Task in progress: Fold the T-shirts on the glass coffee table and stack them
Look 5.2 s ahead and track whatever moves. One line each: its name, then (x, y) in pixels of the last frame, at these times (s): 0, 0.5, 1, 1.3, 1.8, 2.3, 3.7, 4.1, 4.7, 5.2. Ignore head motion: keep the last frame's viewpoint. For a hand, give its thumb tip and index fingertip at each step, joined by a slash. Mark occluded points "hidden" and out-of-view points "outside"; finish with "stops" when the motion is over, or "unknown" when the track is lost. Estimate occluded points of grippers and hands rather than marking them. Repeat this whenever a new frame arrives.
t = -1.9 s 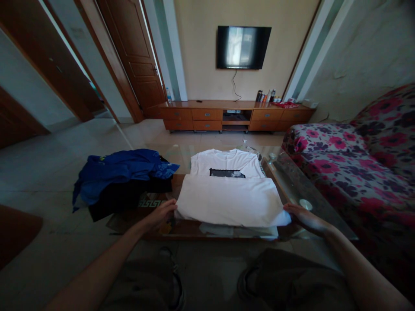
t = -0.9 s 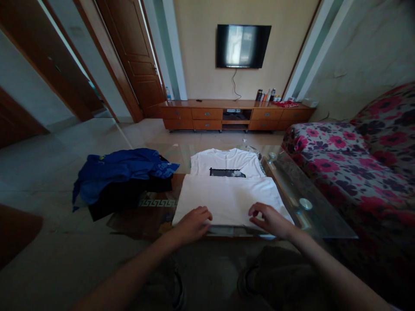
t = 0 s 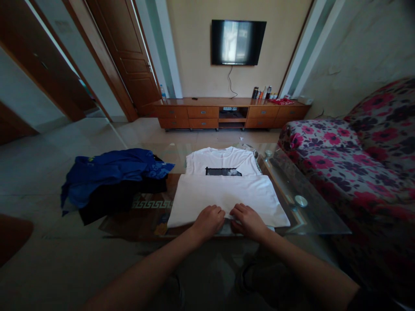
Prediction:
left hand: (223, 219)/(222, 220) (219, 219)/(220, 219) (214, 225)/(214, 227) (211, 226)/(213, 226) (207, 230)/(214, 226) (205, 226)/(214, 224) (221, 209)/(221, 205) (221, 214)/(219, 198) (193, 211)/(187, 195) (199, 197)/(194, 187)
right hand: (234, 222)/(232, 217) (235, 220)/(231, 216) (236, 223)/(232, 222) (238, 225)/(234, 223) (238, 230)/(239, 224) (241, 225)/(238, 225) (228, 202)/(225, 199) (220, 211)/(220, 197) (261, 210)/(263, 194) (251, 196)/(255, 183)

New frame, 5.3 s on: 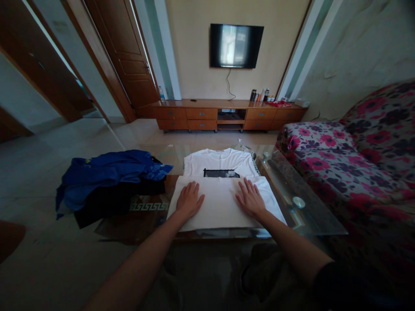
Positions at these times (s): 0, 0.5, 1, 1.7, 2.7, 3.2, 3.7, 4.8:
left hand: (202, 195)/(199, 185) (192, 190)/(187, 179) (190, 194)/(185, 183) (196, 192)/(194, 181) (191, 194)/(190, 187) (185, 168)/(183, 163) (186, 157)/(185, 154) (187, 167)/(188, 165)
right hand: (238, 195)/(240, 183) (252, 187)/(255, 177) (253, 194)/(257, 182) (247, 193)/(250, 181) (248, 193)/(249, 184) (249, 166)/(253, 162) (245, 155)/(247, 152) (252, 165)/(253, 165)

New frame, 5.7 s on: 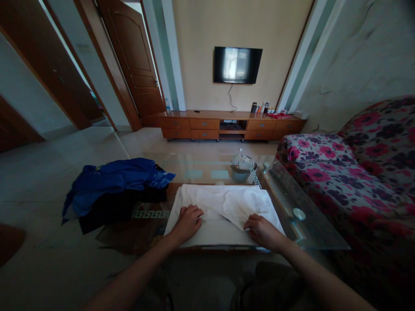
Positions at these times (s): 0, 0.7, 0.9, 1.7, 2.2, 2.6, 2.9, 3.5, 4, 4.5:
left hand: (197, 221)/(202, 217) (194, 241)/(199, 237) (192, 241)/(199, 236) (191, 242)/(197, 238) (192, 242)/(199, 236) (191, 241)/(196, 238) (190, 248)/(194, 245) (185, 218)/(180, 212) (187, 215)/(183, 211) (182, 210)/(179, 210)
right hand: (255, 234)/(245, 231) (261, 239)/(252, 237) (262, 241)/(251, 237) (262, 223)/(262, 227) (263, 229)/(261, 233) (264, 234)/(261, 237) (265, 234)/(263, 238) (267, 220)/(272, 223) (267, 224)/(273, 231) (270, 218)/(275, 224)

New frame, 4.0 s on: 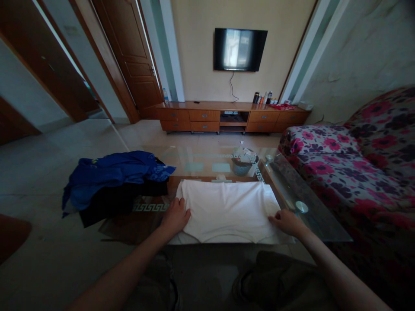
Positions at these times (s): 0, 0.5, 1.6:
left hand: (189, 209)/(185, 205) (184, 204)/(181, 204) (185, 185)/(183, 189)
right hand: (271, 217)/(277, 224) (273, 211)/(278, 217) (261, 185)/(266, 189)

